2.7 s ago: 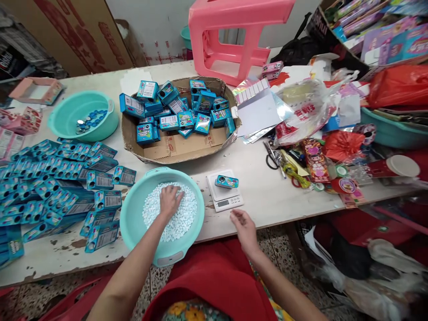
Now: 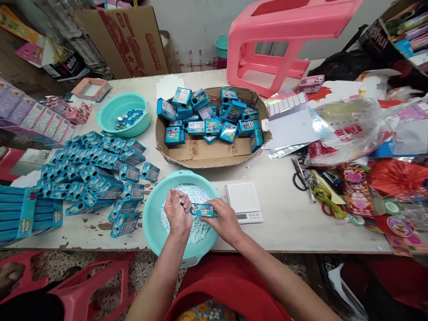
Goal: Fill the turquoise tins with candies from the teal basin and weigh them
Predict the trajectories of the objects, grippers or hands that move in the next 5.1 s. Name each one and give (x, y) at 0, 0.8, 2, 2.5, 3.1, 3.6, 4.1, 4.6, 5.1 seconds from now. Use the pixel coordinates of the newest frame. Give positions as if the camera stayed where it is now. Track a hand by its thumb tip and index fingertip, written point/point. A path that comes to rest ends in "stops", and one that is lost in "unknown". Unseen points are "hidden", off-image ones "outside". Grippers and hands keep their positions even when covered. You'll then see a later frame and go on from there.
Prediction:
turquoise candy tin: (202, 210) (254, 194) (264, 191) (258, 196) (226, 221) (213, 221) (249, 203) (251, 198) (253, 198)
turquoise candy tin: (213, 128) (216, 125) (238, 206) (288, 219) stops
left hand: (174, 190)/(181, 199) (217, 136)/(217, 122) (225, 196)/(230, 193) (251, 201)/(252, 185) (200, 197)/(217, 201) (197, 201)/(198, 202) unknown
right hand: (201, 219)/(203, 207) (255, 197)/(258, 189) (258, 229)/(266, 200) (285, 220)/(298, 217) (226, 226)/(228, 212) (211, 227)/(213, 215) (250, 207)/(254, 199) (271, 214)/(275, 205) (284, 233)/(285, 228)

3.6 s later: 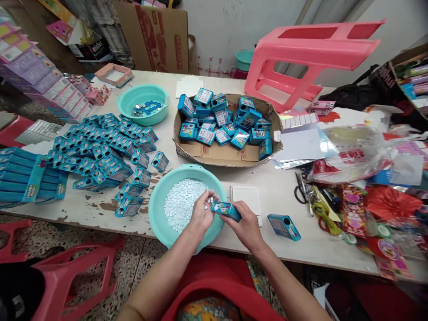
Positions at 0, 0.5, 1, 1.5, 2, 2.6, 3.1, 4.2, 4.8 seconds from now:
turquoise candy tin: (225, 210) (256, 203) (258, 199) (260, 199) (223, 178) (151, 167) (99, 186) (110, 188) (110, 188)
right hand: (222, 216)/(224, 206) (257, 207)/(260, 200) (276, 215)/(280, 208) (286, 235)/(286, 231) (264, 224)/(265, 220) (263, 223)/(265, 221) (254, 224)/(257, 222) (226, 209)/(233, 198) (286, 224)/(299, 224)

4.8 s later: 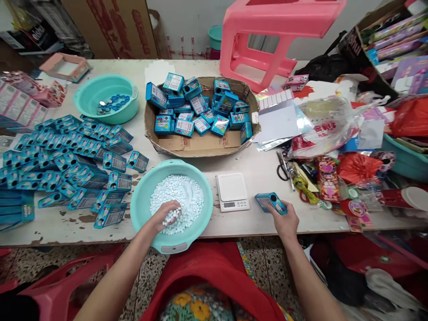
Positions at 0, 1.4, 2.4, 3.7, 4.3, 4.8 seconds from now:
turquoise candy tin: (271, 203) (185, 206) (192, 204) (183, 210) (185, 207) (194, 201)
left hand: (180, 205)/(180, 209) (159, 187)/(166, 189) (184, 220)/(174, 211) (160, 191)/(159, 190) (160, 193)/(164, 195) (169, 193)/(172, 194)
right hand: (268, 203)/(280, 201) (178, 214)/(178, 203) (188, 209)/(191, 200) (176, 214)/(179, 205) (177, 216)/(179, 205) (188, 210)/(192, 198)

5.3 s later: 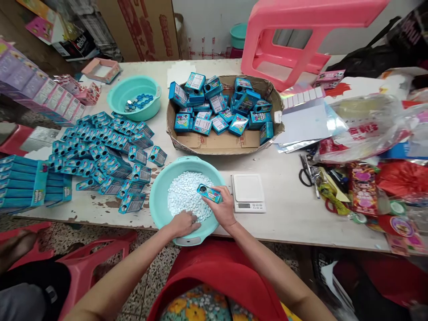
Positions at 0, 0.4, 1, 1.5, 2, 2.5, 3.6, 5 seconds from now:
turquoise candy tin: (209, 193) (202, 197) (194, 201) (247, 189) (254, 185) (254, 185) (227, 192) (253, 185)
left hand: (200, 224)/(196, 225) (187, 197)/(185, 206) (173, 179)/(179, 189) (195, 201)/(192, 200) (194, 203)/(192, 198) (200, 206)/(199, 201) (190, 185)/(191, 193) (184, 192)/(183, 196)
right hand: (204, 197)/(210, 189) (199, 201)/(202, 193) (191, 206)/(192, 197) (244, 194)/(251, 185) (275, 196)/(281, 190) (281, 210)/(283, 208) (224, 196)/(228, 185) (253, 187)/(257, 179)

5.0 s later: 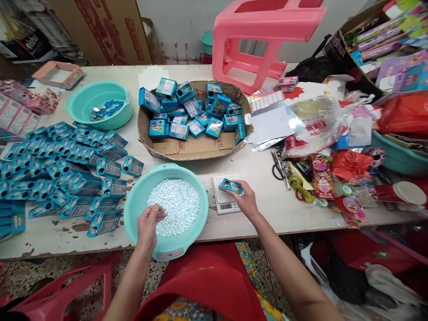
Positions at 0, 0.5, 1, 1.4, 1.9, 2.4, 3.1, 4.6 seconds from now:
turquoise candy tin: (231, 187) (231, 188) (231, 188) (231, 188) (231, 188) (231, 188) (231, 188) (195, 203)
left hand: (160, 205)/(161, 209) (167, 207)/(167, 211) (165, 228)/(166, 232) (175, 232)/(175, 235) (183, 235)/(181, 232) (197, 211)/(195, 209) (217, 181)/(221, 179) (162, 198)/(176, 195)
right hand: (229, 190)/(233, 181) (253, 196)/(254, 192) (235, 161)/(234, 157) (251, 159)/(250, 160) (254, 186)/(251, 185) (243, 186)/(241, 184) (262, 196)/(259, 193) (194, 216)/(191, 202)

